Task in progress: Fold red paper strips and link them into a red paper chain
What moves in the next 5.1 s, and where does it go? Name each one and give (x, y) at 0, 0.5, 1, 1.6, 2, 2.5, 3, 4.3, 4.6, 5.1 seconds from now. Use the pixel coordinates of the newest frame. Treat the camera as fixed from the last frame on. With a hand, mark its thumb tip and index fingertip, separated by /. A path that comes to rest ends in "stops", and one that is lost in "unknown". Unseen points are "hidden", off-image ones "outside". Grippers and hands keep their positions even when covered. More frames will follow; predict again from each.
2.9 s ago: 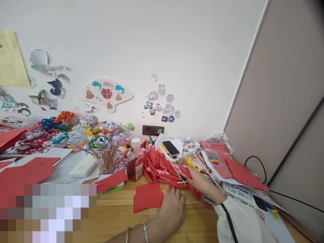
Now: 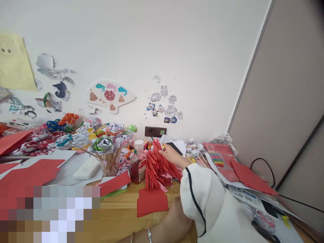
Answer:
red paper strip: (153, 205) (154, 204) (153, 203) (172, 203) (170, 200) (169, 223) (168, 220) (180, 211) (174, 211) (177, 229)
right hand: (161, 150)/(160, 147) (165, 222)/(157, 202) (174, 202)/(170, 206) (178, 200)/(175, 201) (179, 198)/(176, 193) (180, 196)/(176, 189) (180, 197)/(176, 195) (181, 192)/(180, 191) (181, 193)/(179, 191) (179, 198)/(176, 192)

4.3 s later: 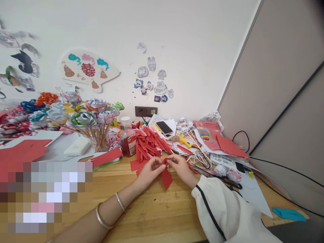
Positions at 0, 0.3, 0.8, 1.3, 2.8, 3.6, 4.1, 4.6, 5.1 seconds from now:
red paper strip: (167, 175) (161, 176) (164, 187) (167, 196) (161, 175) (162, 162) (160, 169) stops
red paper strip: hidden hidden (157, 168) (158, 169) hidden hidden (159, 153) stops
left hand: (166, 166)/(162, 165) (165, 166)/(161, 166) (162, 165)/(158, 168) (158, 164)/(159, 163) (161, 161)/(168, 165) (157, 158)/(153, 162) (160, 159)/(162, 158) (167, 173)/(166, 164) (168, 167)/(168, 170)
right hand: (167, 161)/(167, 161) (167, 161)/(166, 160) (165, 165)/(163, 161) (161, 188)/(160, 177) (166, 163)/(167, 165) (174, 154)/(171, 156) (169, 159)/(167, 162) (168, 161)/(166, 156) (167, 160)/(166, 161)

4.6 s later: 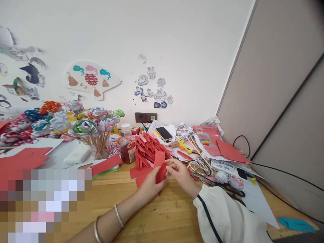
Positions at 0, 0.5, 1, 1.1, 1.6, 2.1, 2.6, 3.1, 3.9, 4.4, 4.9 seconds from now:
left hand: (167, 180)/(166, 171) (168, 174)/(168, 177) (166, 172)/(169, 179) (166, 172)/(169, 179) (166, 173)/(169, 181) (167, 173)/(168, 181) (167, 174)/(168, 183) (168, 180)/(161, 180) (167, 176)/(161, 180) (163, 167)/(167, 177) (169, 175)/(166, 177)
right hand: (168, 167)/(166, 162) (168, 167)/(166, 168) (167, 169)/(168, 171) (167, 169)/(168, 171) (169, 166)/(172, 176) (168, 167)/(171, 175) (166, 169)/(168, 174) (170, 164)/(172, 168) (171, 161)/(172, 169) (169, 166)/(170, 173) (170, 165)/(166, 172)

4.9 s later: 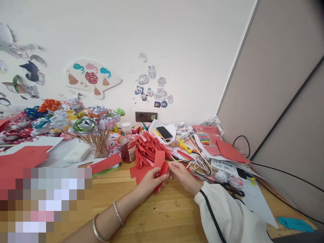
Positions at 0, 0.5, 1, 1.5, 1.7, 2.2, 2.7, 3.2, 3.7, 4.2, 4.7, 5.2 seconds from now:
red paper strip: (163, 173) (162, 180) (161, 177) (161, 177) (160, 176) (161, 184) (159, 182) (161, 185) (161, 183) (158, 188) (165, 187) (167, 188)
left hand: (169, 174)/(166, 176) (167, 174)/(165, 179) (165, 172)/(162, 179) (165, 172)/(162, 180) (165, 171)/(162, 178) (165, 172)/(165, 179) (165, 171)/(164, 175) (165, 175)/(169, 173) (166, 176)/(170, 174) (163, 174)/(166, 169) (164, 171)/(163, 172) (163, 169)/(161, 174)
right hand: (170, 164)/(166, 171) (167, 169)/(165, 172) (166, 173)/(168, 178) (165, 171)/(167, 179) (163, 174)/(166, 181) (166, 168)/(170, 179) (166, 172)/(167, 173) (167, 174)/(168, 176) (169, 174)/(169, 178) (167, 175)/(169, 179) (166, 173)/(165, 174) (167, 174)/(163, 171)

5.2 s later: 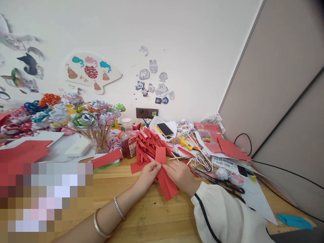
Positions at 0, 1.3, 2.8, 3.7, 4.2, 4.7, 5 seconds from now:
red paper strip: (167, 184) (166, 184) (165, 157) (166, 157) (167, 161) (165, 172) (165, 172)
left hand: (164, 165)/(161, 170) (164, 168)/(163, 171) (165, 165)/(162, 169) (168, 168)/(162, 174) (167, 169)/(163, 174) (168, 171)/(169, 172) (167, 171)/(169, 172)
right hand: (167, 170)/(163, 167) (166, 168)/(167, 174) (167, 167)/(166, 168) (168, 167)/(165, 164) (171, 162)/(170, 157) (168, 166)/(165, 159) (171, 159)/(167, 164)

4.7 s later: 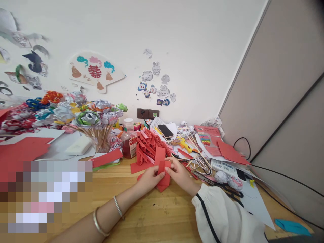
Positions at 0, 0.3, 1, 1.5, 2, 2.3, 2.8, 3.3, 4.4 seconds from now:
red paper strip: (165, 173) (164, 174) (165, 176) (162, 177) (161, 176) (161, 176) (161, 176) (160, 179) (161, 184)
left hand: (168, 173)/(168, 173) (167, 173)/(169, 173) (164, 174)/(165, 178) (167, 169)/(166, 177) (168, 170)/(164, 177) (167, 170)/(165, 175) (168, 171)/(166, 177) (167, 172)/(165, 178) (168, 180)/(162, 184)
right hand: (168, 168)/(165, 161) (171, 161)/(167, 166) (168, 166)/(168, 170) (167, 168)/(167, 171) (166, 168)/(169, 175) (165, 169)/(169, 176) (165, 171)/(169, 180) (167, 169)/(170, 176) (167, 167)/(168, 176)

